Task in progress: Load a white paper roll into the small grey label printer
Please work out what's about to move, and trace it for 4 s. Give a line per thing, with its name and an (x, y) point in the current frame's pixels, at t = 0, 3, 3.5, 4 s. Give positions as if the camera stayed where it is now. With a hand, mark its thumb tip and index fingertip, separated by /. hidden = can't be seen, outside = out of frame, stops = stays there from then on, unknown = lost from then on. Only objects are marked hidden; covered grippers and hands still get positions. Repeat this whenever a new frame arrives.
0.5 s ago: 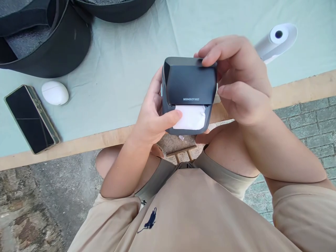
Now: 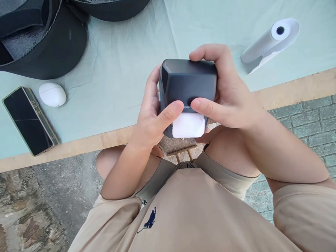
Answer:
small grey label printer: (188, 95) (185, 90) (183, 85) (184, 84)
white paper roll with wide black core: (188, 124) (185, 96) (187, 91) (289, 32)
left hand: (178, 105)/(171, 72) (163, 89)/(177, 84) (164, 88)/(176, 81) (161, 84)/(180, 81)

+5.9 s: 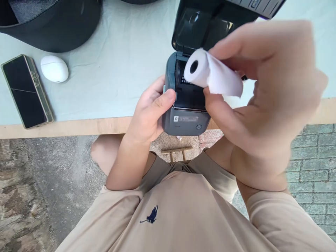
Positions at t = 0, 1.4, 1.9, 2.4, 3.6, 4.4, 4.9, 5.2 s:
small grey label printer: (189, 87) (195, 81) (191, 88) (190, 91) (194, 85) (193, 88) stops
white paper roll with narrow core: (211, 73) (194, 103) (192, 119) (190, 125) (194, 93) (258, 62) (304, 41) (280, 55)
left hand: (167, 88)/(186, 81) (183, 125)/(168, 51) (183, 128)/(168, 52) (179, 96)/(182, 74) (169, 76)/(189, 70) (171, 78)/(189, 75) (168, 80)/(189, 74) (168, 82)/(189, 76)

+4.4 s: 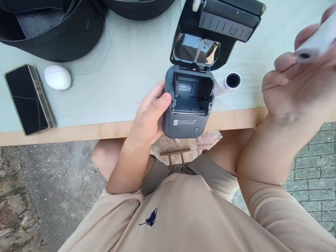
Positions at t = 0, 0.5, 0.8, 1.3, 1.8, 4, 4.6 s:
white paper roll with wide black core: (227, 84) (227, 84) (227, 84) (256, 81) (239, 87) (190, 127) (188, 130)
white paper roll with narrow core: (243, 72) (280, 54) (259, 65) stops
left hand: (169, 86)/(185, 83) (166, 88)/(185, 82) (166, 90)/(185, 83) (163, 90)/(184, 82) (167, 92)/(184, 83) (176, 135)/(162, 64) (179, 108)/(181, 79)

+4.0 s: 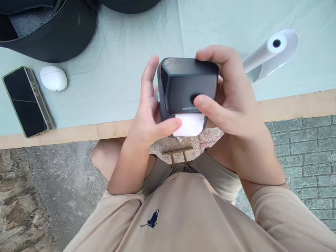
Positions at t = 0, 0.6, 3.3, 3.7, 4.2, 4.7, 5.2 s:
white paper roll with wide black core: (189, 125) (187, 127) (240, 93) (233, 90) stops
white paper roll with narrow core: (267, 53) (267, 53) (267, 53) (267, 53) (231, 65) (197, 77) (163, 89)
left hand: (174, 134)/(156, 57) (176, 104)/(178, 73) (166, 83)/(174, 68) (167, 82)/(175, 66) (168, 81)/(176, 65) (167, 85)/(176, 63) (169, 84)/(174, 66)
right hand: (191, 103)/(191, 60) (189, 112)/(191, 63) (218, 109)/(234, 82) (247, 85)/(316, 15) unknown

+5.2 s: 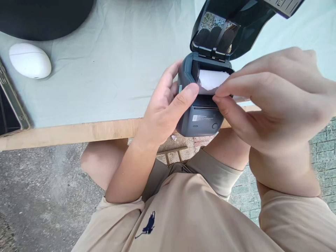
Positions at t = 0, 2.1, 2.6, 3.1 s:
white paper roll with narrow core: (213, 81) hidden hidden (211, 126)

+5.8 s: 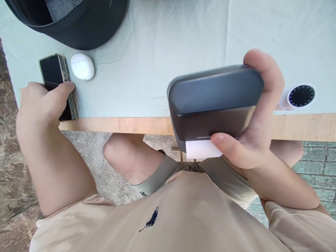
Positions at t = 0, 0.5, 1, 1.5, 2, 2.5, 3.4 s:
white paper roll with narrow core: (202, 149) (200, 147) (200, 141) (194, 140) (193, 141) stops
smartphone in a clear case: (58, 85) (83, 74) (114, 60) (123, 60) (125, 60) (127, 63) (124, 55)

